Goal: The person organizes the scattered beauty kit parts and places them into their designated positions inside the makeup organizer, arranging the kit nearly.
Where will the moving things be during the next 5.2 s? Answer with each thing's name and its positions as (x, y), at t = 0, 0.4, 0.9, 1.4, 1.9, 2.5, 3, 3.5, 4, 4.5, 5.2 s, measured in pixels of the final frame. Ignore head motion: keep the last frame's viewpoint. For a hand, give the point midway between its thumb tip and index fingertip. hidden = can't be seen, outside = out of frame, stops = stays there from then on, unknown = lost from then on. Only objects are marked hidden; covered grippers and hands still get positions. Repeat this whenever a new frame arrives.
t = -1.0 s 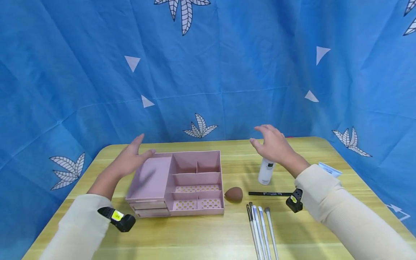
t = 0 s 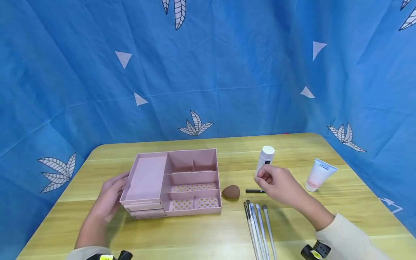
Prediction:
white makeup brush with gray bristles: (270, 232) (270, 232) (271, 233) (272, 233) (276, 233) (267, 224) (232, 204) (187, 174) (151, 168) (136, 173) (135, 175)
left hand: (133, 175) (133, 177) (133, 181) stops
right hand: (257, 180) (270, 212) (270, 230) (272, 228) (275, 226) (264, 215) (230, 195) (188, 167) (154, 160) (143, 164) (139, 171)

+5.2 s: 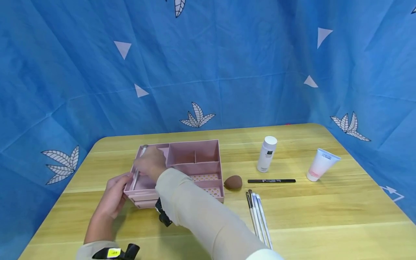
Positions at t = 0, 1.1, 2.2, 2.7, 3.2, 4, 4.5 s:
right hand: (142, 164) (148, 151) (189, 158) (208, 166) (222, 175) (246, 193) (256, 200)

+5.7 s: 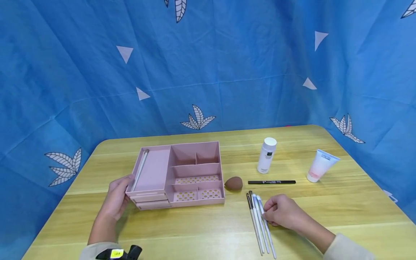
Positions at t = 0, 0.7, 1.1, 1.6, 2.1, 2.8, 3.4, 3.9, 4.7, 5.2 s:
white makeup brush with white bristles: (266, 226) (270, 227) (271, 226) (273, 223) (268, 220) (249, 211) (234, 199) (213, 184) (172, 170) (158, 167)
right hand: (264, 214) (267, 213) (268, 212) (268, 212) (263, 207) (246, 197) (233, 186) (213, 173) (174, 161) (161, 157)

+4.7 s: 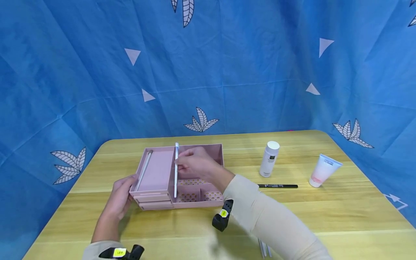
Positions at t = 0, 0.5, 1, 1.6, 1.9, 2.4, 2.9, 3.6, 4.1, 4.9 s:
white makeup brush with white bristles: (176, 170) (162, 167) (152, 164) (148, 164) (145, 166) (148, 167) (147, 167) (147, 170) (157, 169) (157, 169)
right hand: (177, 161) (164, 158) (156, 155) (153, 154) (152, 157) (152, 157) (151, 159) (152, 160) (164, 148) (205, 150)

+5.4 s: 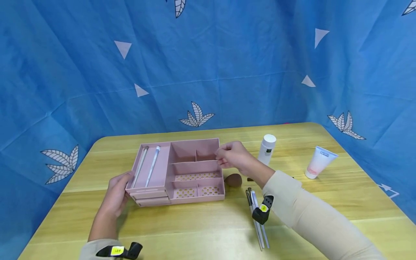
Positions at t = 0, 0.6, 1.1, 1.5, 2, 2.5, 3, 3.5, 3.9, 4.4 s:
slim white makeup brush: (265, 234) (265, 234) (265, 234) (265, 234) (265, 234) (259, 220) (263, 217) (264, 216) (264, 214) (258, 207)
right hand: (218, 154) (237, 167) (249, 183) (256, 195) (257, 203) (258, 207) (260, 204) (261, 203) (261, 202) (257, 194)

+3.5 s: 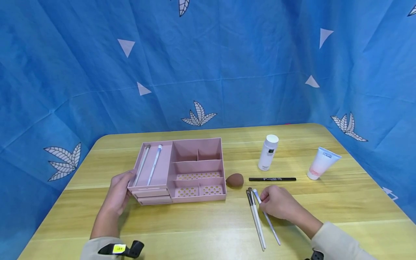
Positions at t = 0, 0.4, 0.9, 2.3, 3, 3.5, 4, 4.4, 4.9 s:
slim white makeup brush: (267, 217) (268, 215) (262, 207) (226, 191) (206, 173) (186, 165) (169, 160) (155, 158) (149, 161)
right hand: (262, 203) (262, 202) (259, 194) (225, 176) (206, 161) (188, 153) (171, 149) (160, 146) (154, 151)

